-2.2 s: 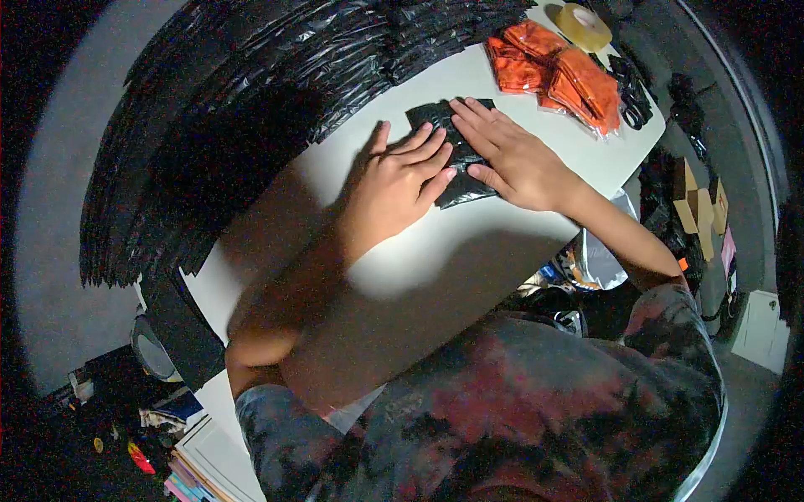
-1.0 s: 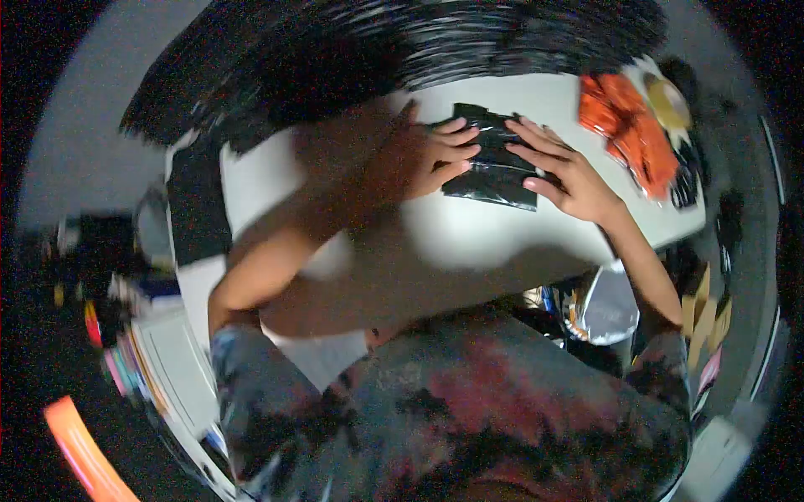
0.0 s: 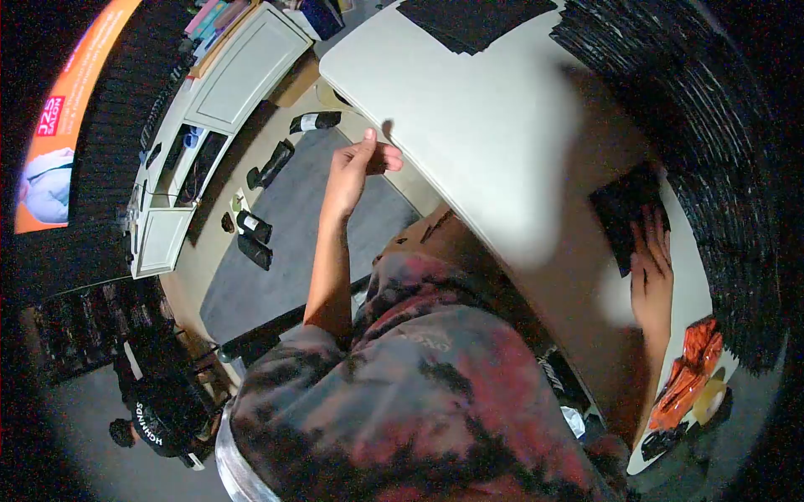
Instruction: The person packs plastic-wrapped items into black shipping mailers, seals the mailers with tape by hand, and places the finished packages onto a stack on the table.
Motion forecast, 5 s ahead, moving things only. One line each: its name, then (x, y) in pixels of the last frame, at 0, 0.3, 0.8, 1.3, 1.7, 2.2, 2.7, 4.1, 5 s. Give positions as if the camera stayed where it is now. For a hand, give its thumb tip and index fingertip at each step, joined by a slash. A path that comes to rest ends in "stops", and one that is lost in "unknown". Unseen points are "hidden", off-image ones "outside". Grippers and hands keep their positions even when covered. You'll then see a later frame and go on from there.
folded black mailer package: (631, 216) (630, 217) (646, 245) (667, 306) (672, 302) (672, 302) (670, 297) (673, 292) (670, 290)
small piece of clear tape: hidden (404, 159) (504, 160) (698, 301) (694, 304) (695, 302) (710, 312) (675, 294) (667, 293)
left hand: (373, 131)/(394, 153) (405, 145)/(404, 161) (492, 158)/(480, 129) (649, 303)/(693, 302) (649, 300)/(690, 291) (653, 299)/(692, 295) (659, 297)/(674, 290) (658, 283)/(680, 284) (657, 286)/(670, 289)
right hand: (638, 254)/(632, 226) (641, 253)/(638, 225) (651, 269)/(650, 258) (660, 310)/(680, 298) (672, 317)/(706, 294) (698, 309)/(698, 307) (709, 325)/(713, 321) (676, 305)/(674, 301) (665, 303)/(670, 297)

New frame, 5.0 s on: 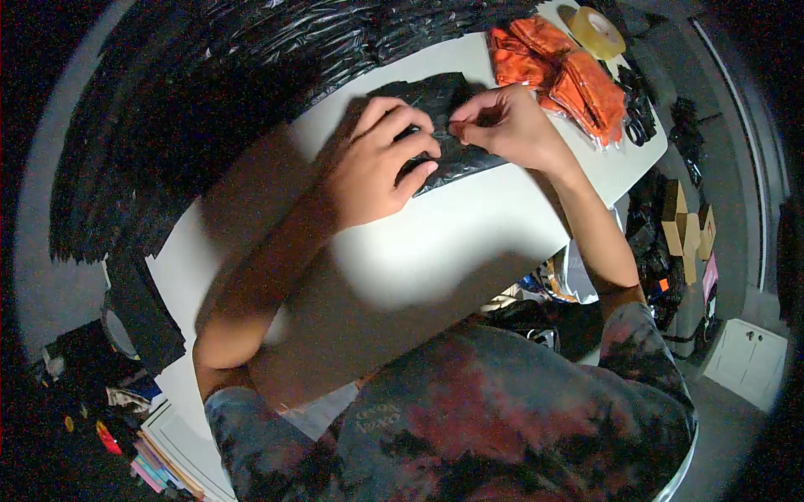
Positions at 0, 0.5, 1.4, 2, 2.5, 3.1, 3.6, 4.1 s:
folded black mailer package: (437, 133) (429, 134) (429, 133) (465, 111) (437, 135) (444, 137) (454, 140) (455, 134)
left hand: (427, 165)/(432, 145) (425, 164)/(423, 103) (425, 162)/(407, 94) (329, 86)/(369, 56) (411, 144)/(408, 93) (411, 143)/(409, 92) (494, 171)/(494, 119) (488, 157)/(491, 90)
right hand: (458, 134)/(452, 122) (451, 152)/(439, 96) (472, 190)/(469, 129) (533, 101)/(510, 65) (420, 173)/(424, 100) (428, 173)/(436, 90) (584, 82)/(563, 46) (523, 131)/(512, 82)

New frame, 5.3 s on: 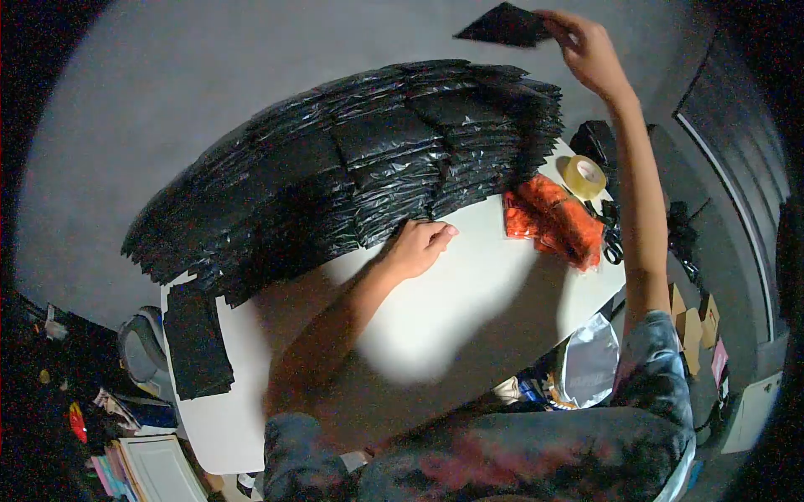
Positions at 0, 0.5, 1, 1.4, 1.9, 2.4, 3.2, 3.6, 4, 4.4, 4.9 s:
folded black mailer package: (505, 26) (480, 70) (503, 77) hidden hidden hidden hidden hidden hidden hidden hidden
orange item in clear plastic wrap: (575, 232) (575, 232) (575, 232) (575, 232) (494, 290) (504, 250) (489, 273) (491, 267) (489, 271) (488, 271) (470, 279)
left hand: (452, 230)/(454, 234) (452, 230)/(456, 236) (453, 230)/(454, 237) (454, 231)/(456, 235) (449, 229)/(454, 233) (445, 220)/(450, 223) (466, 266)/(467, 249) (474, 278)/(482, 238) (464, 299)/(475, 249) (469, 305)/(480, 251) (231, 320)/(243, 321)
right hand: (555, 27)/(536, 10) (487, 65)/(473, 57) (511, 57)/(515, 47) (567, 210)/(582, 204) (518, 295)/(509, 287) (541, 226)/(535, 211) (476, 291)/(472, 253) (484, 294)/(493, 243) (487, 302)/(498, 244) (487, 302)/(492, 243) (466, 312)/(442, 276)

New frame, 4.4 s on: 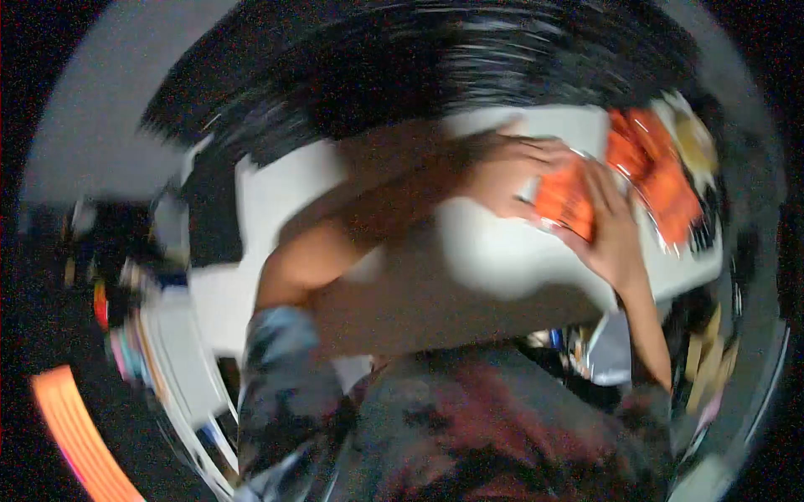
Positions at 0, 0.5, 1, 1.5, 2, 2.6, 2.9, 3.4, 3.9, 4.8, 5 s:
orange item in clear plastic wrap: (572, 196) (550, 200) (552, 201) (556, 202) (619, 235) (623, 237) (615, 242) (588, 252) (581, 250) (601, 272) (602, 279)
flat black plastic mailer: (215, 207) (215, 207) (215, 208) (216, 231) (518, 203) (497, 198) (491, 198) (493, 190) (487, 189) (498, 195) (498, 195)
left hand: (538, 228)/(570, 167) (240, 191)/(256, 192) (215, 199)/(202, 187) (195, 237)/(184, 207) (504, 216)/(522, 166) (488, 220)/(484, 152) (465, 201)/(475, 142) (522, 208)/(536, 185) (521, 205)/(541, 155) (564, 321)/(591, 284) (577, 313)/(594, 289)
right hand: (558, 231)/(587, 164) (531, 236)/(516, 180) (533, 240)/(516, 188) (531, 241)/(517, 184) (601, 246)/(614, 189) (492, 223)/(500, 159) (600, 220)/(598, 192) (592, 271)/(608, 234) (556, 265)/(570, 213) (599, 327)/(612, 301) (623, 316)/(627, 302)

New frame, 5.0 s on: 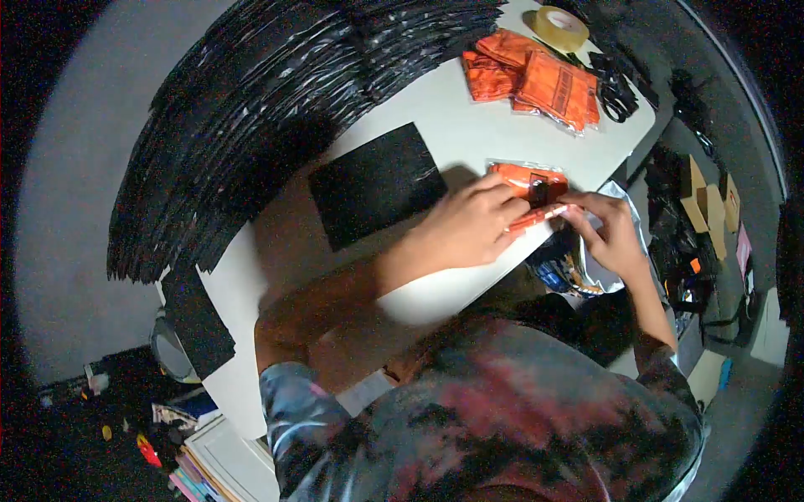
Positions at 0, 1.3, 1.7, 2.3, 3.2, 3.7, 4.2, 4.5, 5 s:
orange item in clear plastic wrap: (529, 196) (525, 179) (531, 149) (516, 156) (518, 212) (482, 230) (498, 232) (499, 226) (503, 240)
flat black plastic mailer: (377, 186) (377, 186) (380, 180) (398, 183) (416, 184) (435, 187) (442, 184) (451, 188) (438, 173)
left hand: (520, 238)/(522, 208) (509, 165)/(503, 128) (423, 159)/(420, 148) (426, 171)/(425, 157) (421, 165)/(413, 145) (438, 165)/(435, 155) (447, 161)/(446, 149) (456, 170)/(457, 162) (413, 142)/(423, 143)
right hand: (568, 214)/(566, 199) (551, 185)/(553, 170) (556, 170)/(556, 154) (544, 174)/(545, 158) (550, 214)/(544, 196) (511, 222)/(497, 207) (531, 227)/(516, 212) (520, 220)/(502, 196) (531, 231)/(512, 219)

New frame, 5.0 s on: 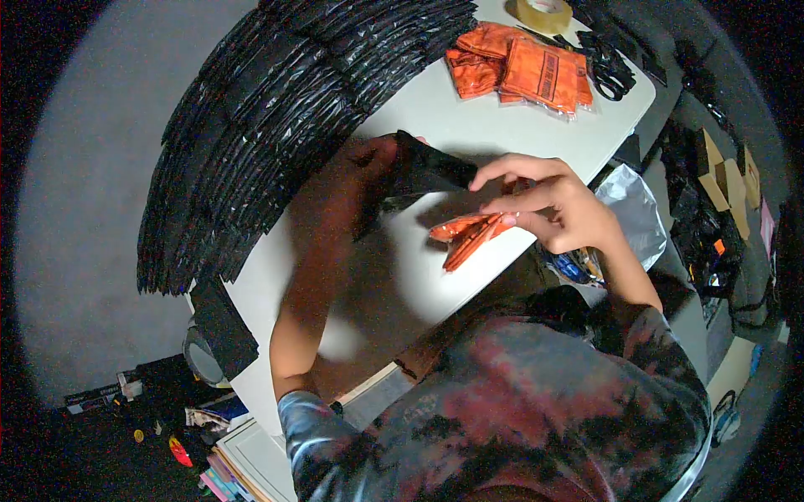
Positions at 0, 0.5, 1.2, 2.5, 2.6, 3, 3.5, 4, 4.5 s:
orange item in clear plastic wrap: (474, 235) (505, 160) (503, 161) (499, 150) (488, 165) stops
flat black plastic mailer: (407, 177) (401, 160) (401, 163) (379, 158) (386, 164) (388, 181) (382, 177) (398, 204) (392, 206)
left hand: (393, 149)/(406, 148) (409, 155)/(412, 138) (398, 156)/(402, 135) (371, 150)/(368, 128) (380, 156)/(380, 136) (382, 154)/(393, 146) (369, 147)/(379, 132) (408, 185)/(413, 153) (397, 215)/(392, 167)
right hand: (512, 224)/(489, 213) (544, 157)/(529, 139) (537, 158)/(531, 145) (523, 145)/(519, 120) (494, 152)/(482, 135) (438, 176)/(423, 164) (450, 217)/(437, 191) (446, 234)/(452, 200) (445, 248)/(464, 220)

